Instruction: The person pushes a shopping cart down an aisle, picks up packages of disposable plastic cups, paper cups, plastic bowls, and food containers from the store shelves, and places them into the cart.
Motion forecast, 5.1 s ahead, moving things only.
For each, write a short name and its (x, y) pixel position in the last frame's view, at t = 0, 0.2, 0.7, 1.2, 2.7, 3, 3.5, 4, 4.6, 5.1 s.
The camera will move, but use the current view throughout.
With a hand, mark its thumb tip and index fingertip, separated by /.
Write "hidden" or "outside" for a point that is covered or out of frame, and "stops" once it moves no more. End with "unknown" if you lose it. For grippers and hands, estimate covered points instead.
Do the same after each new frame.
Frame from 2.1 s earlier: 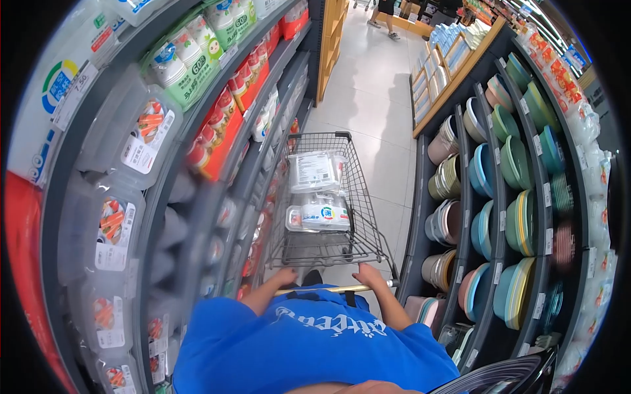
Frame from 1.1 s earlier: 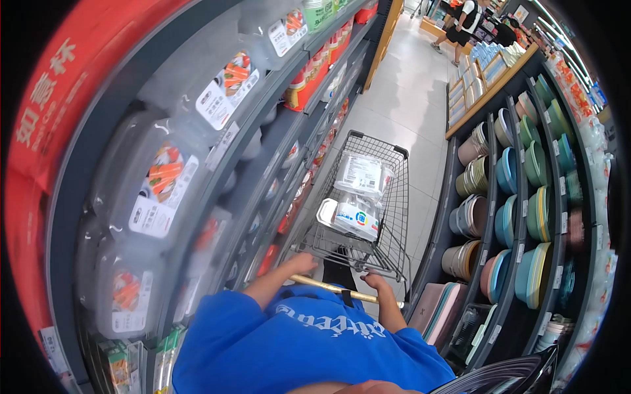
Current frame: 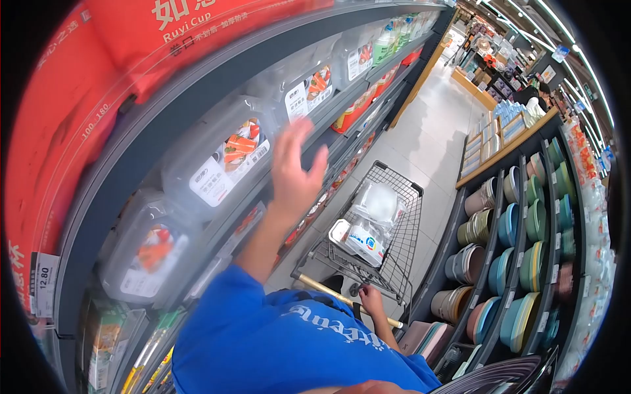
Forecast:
wire shopping cart: (373, 231) (375, 231) (378, 233) (380, 234) (390, 275) (390, 275) (390, 275) (390, 275) (390, 275) (384, 228)
pack of clear rectangular food containers: (301, 89) (301, 89) (307, 86) (321, 69) (390, 225) (389, 225) (383, 226) (383, 229) (363, 234) (380, 255)
left hand: (322, 147)/(308, 126) (305, 89)/(265, 62) (302, 68)/(257, 47) (317, 77)/(279, 49) (354, 255)/(350, 260) (357, 264)/(338, 207) (338, 250)/(335, 208) (343, 257)/(338, 211) (338, 236)/(330, 218) (314, 267)/(312, 260)
right hand: (360, 290)/(362, 288) (362, 290)/(363, 289) (364, 292)/(366, 289) (364, 294)/(365, 291) (451, 262)/(431, 232) (439, 269)/(439, 235) (434, 272)/(438, 237) (435, 273)/(434, 241) (385, 259)/(379, 251) (393, 267)/(387, 269)

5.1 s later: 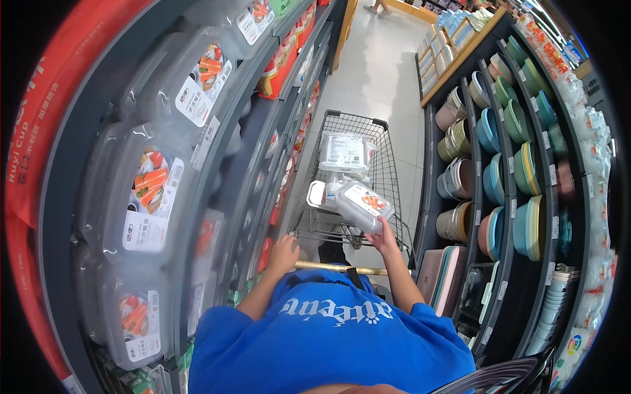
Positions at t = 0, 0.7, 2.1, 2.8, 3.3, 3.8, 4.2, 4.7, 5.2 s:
wire shopping cart: (350, 187) (349, 182) (359, 184) (365, 156) (373, 117) (373, 95) (372, 77) (368, 56) (366, 47)
pack of clear rectangular food containers: (364, 205) (332, 197) (341, 97) stops
left hand: (298, 248)/(294, 241) (298, 237)/(295, 233) (321, 228)/(315, 201) (303, 224)/(310, 211) (315, 179)/(315, 170) (324, 147)/(325, 141) (328, 118)/(324, 114) (334, 91)/(330, 88) (333, 77)/(330, 75)
right hand: (380, 216)/(375, 219) (358, 196)/(358, 197) (392, 226)/(403, 199) (399, 250)/(404, 239) (415, 187)/(415, 179) (412, 155)/(418, 146) (407, 135)/(416, 123) (405, 107)/(416, 99) (404, 92)/(411, 85)

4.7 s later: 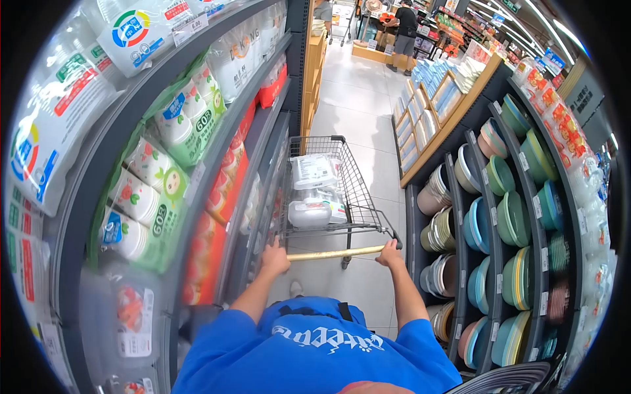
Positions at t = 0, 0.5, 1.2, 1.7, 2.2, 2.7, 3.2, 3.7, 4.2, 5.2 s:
wire shopping cart: (328, 194) (325, 167) (340, 139) (347, 133) (343, 125) (333, 125) (334, 121) (333, 121) (338, 115) (338, 115)
red Dekang pack of plastic cups: (273, 83) (273, 83) (273, 83) (273, 83) (273, 83) (273, 83) (273, 86) (271, 82) (301, 115) (349, 115)
left hand: (286, 263)/(282, 255) (284, 237)/(281, 229) (288, 213)/(286, 207) (295, 214)/(293, 207) (290, 214)/(290, 204) (281, 89)/(264, 85) (272, 77)/(270, 84) (279, 85)/(272, 89) (295, 94)/(283, 87) (310, 94)/(305, 89)
right hand: (376, 260)/(391, 242) (377, 236)/(386, 218) (374, 208)/(376, 209) (380, 210)/(380, 208) (378, 210)/(382, 210) (375, 214)/(374, 209) (374, 214)/(374, 209) (373, 217)/(375, 216) (365, 179)/(367, 174) (390, 106)/(385, 106)

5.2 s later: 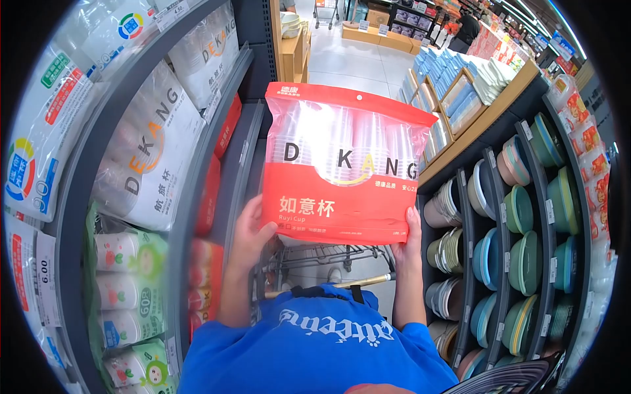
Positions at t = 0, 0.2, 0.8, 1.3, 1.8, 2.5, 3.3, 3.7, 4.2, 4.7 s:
wire shopping cart: (325, 258) (325, 258) (325, 258) (322, 211) (319, 207) (329, 199) (330, 212) (315, 246) (323, 311) (339, 362)
red Dekang pack of plastic cups: (344, 164) (349, 162) (344, 218) (333, 217) (313, 191) stops
left hand: (277, 223)/(271, 193) (279, 221)/(272, 190) (293, 234)/(283, 219) (289, 277)/(286, 276) (289, 285)/(283, 285) (287, 301)/(282, 295) (282, 296)/(275, 286) (278, 302)/(270, 294) (277, 341)/(272, 338) (292, 378)/(288, 376)
right hand: (409, 208)/(400, 193) (412, 208)/(403, 194) (370, 233)/(369, 225) (349, 225)/(345, 223) (354, 267)/(357, 260) (379, 283)/(380, 279) (374, 283)/(375, 280) (374, 287)/(375, 282) (376, 330)/(378, 326) (385, 361)/(388, 357)

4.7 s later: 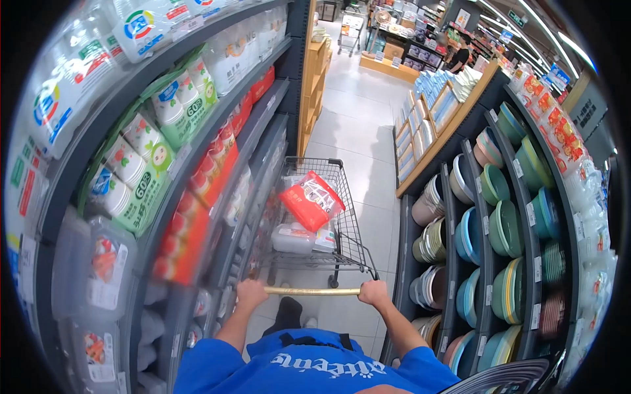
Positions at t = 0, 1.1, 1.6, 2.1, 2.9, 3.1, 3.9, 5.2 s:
wire shopping cart: (317, 222) (287, 310) (265, 348) (260, 360) (267, 348) (266, 349) (270, 363) outside
bag of clear plastic bowls: hidden hidden hidden (177, 373) (197, 343) (198, 340) (249, 391) (280, 371)
left hand: (263, 291)/(259, 289) (237, 368)/(233, 364) outside/(220, 393) outside (189, 349)/(192, 346) (191, 350)/(195, 347) outside outside
right hand: (364, 293)/(367, 292) (340, 373)/(343, 371) outside outside outside outside outside outside

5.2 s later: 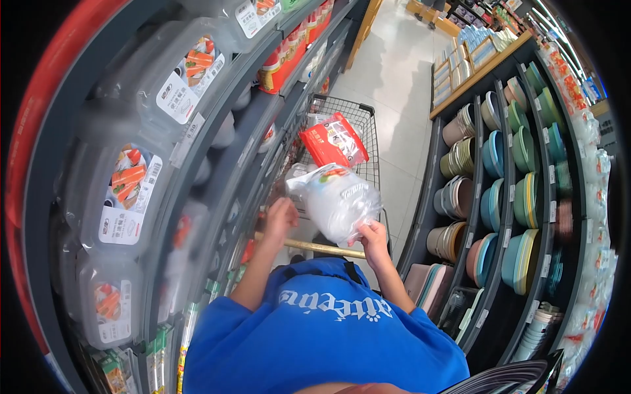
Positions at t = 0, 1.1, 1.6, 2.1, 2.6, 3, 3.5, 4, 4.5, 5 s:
wire shopping cart: (335, 172) (332, 171) (335, 166) (340, 160) (342, 160) (356, 162) stops
bag of clear plastic bowls: (337, 203) (351, 183) (351, 183) (351, 183) (351, 183) hidden hidden hidden hidden hidden
bag of clear plastic bowls: (267, 138) (267, 138) (267, 138) (269, 135) (290, 150) (344, 166) (317, 190) (333, 172) (337, 182) (318, 188)
left hand: (286, 199)/(293, 205) (293, 224)/(287, 224) (273, 160)/(262, 165) (255, 140)/(260, 138) (302, 165)/(302, 167) (312, 153)/(317, 157) (272, 169)/(285, 165) (299, 189)/(279, 163) (286, 196)/(314, 172) (270, 177)/(308, 163)
right hand: (359, 222)/(352, 226) (364, 232)/(366, 226) (362, 235)/(363, 237) (364, 234)/(364, 234) (366, 231)/(367, 232) (395, 195)/(364, 185) (362, 222)/(329, 210) (342, 227)/(337, 220) (350, 236)/(347, 225) (377, 237)/(386, 206)

